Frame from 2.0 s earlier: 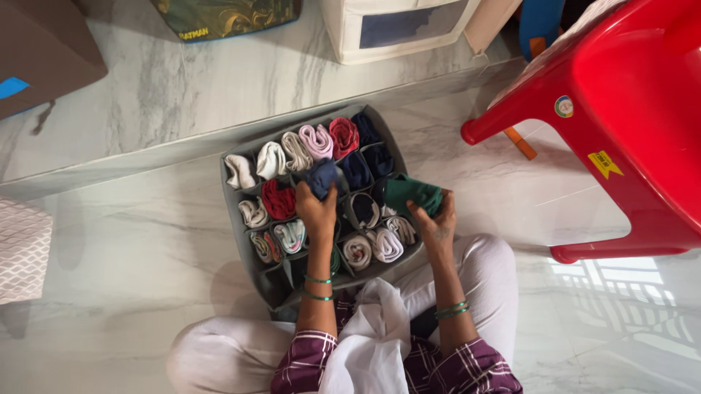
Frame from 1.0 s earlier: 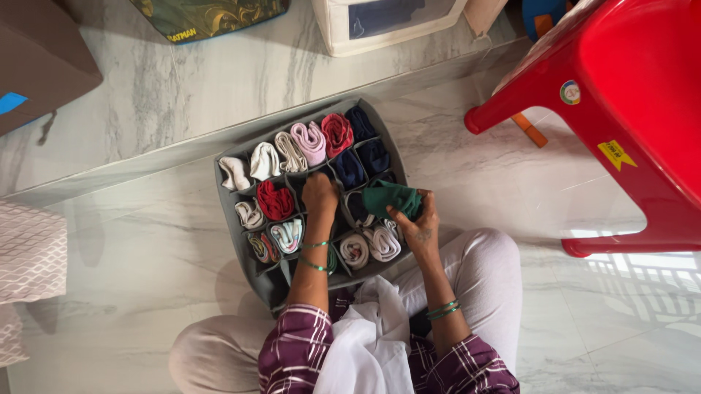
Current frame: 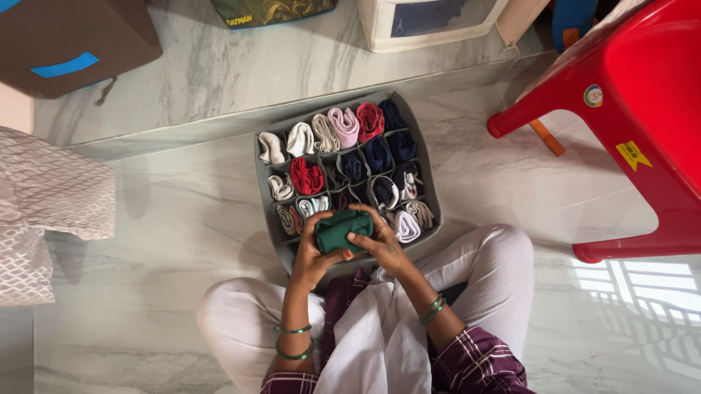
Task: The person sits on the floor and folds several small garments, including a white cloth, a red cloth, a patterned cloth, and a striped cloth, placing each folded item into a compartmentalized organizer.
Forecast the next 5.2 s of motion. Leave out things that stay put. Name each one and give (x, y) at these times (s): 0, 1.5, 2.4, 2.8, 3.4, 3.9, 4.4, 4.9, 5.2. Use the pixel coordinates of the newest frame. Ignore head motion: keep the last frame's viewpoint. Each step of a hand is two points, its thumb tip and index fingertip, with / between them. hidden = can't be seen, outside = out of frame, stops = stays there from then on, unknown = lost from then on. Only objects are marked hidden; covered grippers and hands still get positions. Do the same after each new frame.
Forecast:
dark green folded cloth: (343, 231) (336, 269) (374, 280) (328, 283) (342, 287) (345, 289) (342, 292) (337, 291) (335, 290)
maroon folded cloth: (341, 200) hidden (382, 196) (377, 200) (337, 210) (337, 215) (347, 199) (343, 210) (343, 210)
left hand: (352, 252)/(332, 215) (325, 241)/(318, 240) (370, 242)/(359, 228) (327, 249)/(324, 229) (340, 253)/(337, 236) (342, 255)/(333, 228) (343, 257)/(340, 230) (338, 257)/(334, 228) (338, 256)/(335, 227)
right hand: (351, 238)/(353, 210) (339, 222)/(352, 193) (398, 195)/(400, 179) (395, 200)/(397, 186) (352, 212)/(357, 199) (348, 222)/(349, 204) (344, 217)/(350, 196) (348, 257)/(347, 230) (348, 257)/(349, 237)

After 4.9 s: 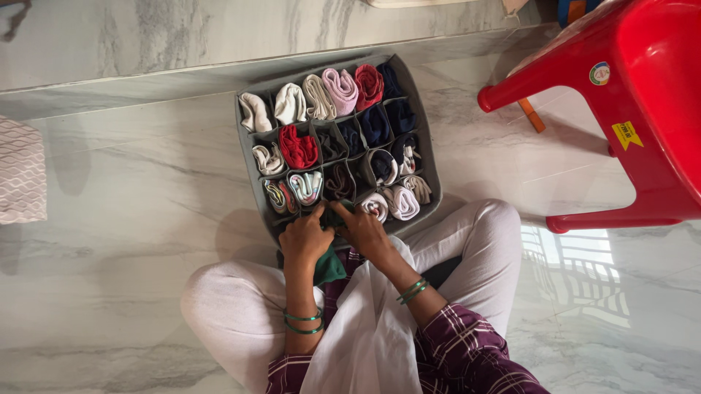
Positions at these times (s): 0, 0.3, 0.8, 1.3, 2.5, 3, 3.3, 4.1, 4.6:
dark green folded cloth: (328, 265) (326, 263) (353, 258) (356, 255) (355, 257) (357, 258) (354, 258) (333, 274) (336, 278)
green rolled cloth: (336, 214) (337, 214) (408, 181) (376, 176) (356, 172) stops
navy rolled cloth: (350, 137) (350, 137) (350, 137) (350, 137) (350, 137) (350, 137) (342, 132) (350, 220) (340, 223)
left hand: (330, 229)/(323, 200) (329, 228)/(324, 199) (353, 220)/(357, 186) (351, 219)/(347, 191) (353, 219)/(351, 195) (355, 221)/(352, 196) (356, 222)/(350, 194) (335, 240)/(328, 231) (333, 243)/(327, 239)
right hand: (337, 230)/(336, 201) (335, 230)/(337, 209) (405, 189)/(413, 177) (368, 176)/(382, 157) (358, 187)/(364, 159) (358, 150)/(361, 142) (347, 135)/(351, 126) (356, 230)/(355, 201) (345, 230)/(342, 207)

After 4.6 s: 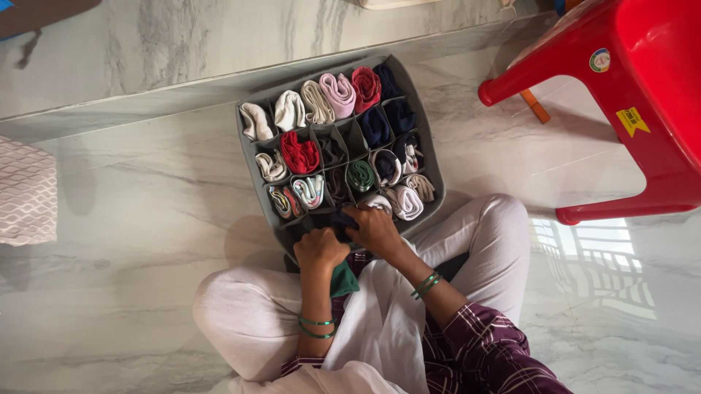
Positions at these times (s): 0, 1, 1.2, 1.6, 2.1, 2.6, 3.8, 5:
dark green folded cloth: (343, 279) (292, 263) (294, 262) (342, 227) (390, 143) (344, 142) (350, 143) (350, 143)
left hand: (339, 244)/(333, 241) (329, 240)/(324, 231) (330, 238)/(326, 228) (338, 183)/(329, 175) (354, 148)/(339, 152) (339, 153)/(334, 156) (337, 156)/(327, 155) (333, 223)/(325, 224)
right hand: (350, 232)/(346, 209) (354, 223)/(349, 214) (347, 211)/(348, 205) (382, 216)/(369, 186) (384, 154)/(400, 128) (347, 156)/(348, 137) (358, 149)/(369, 142) (353, 235)/(353, 215)

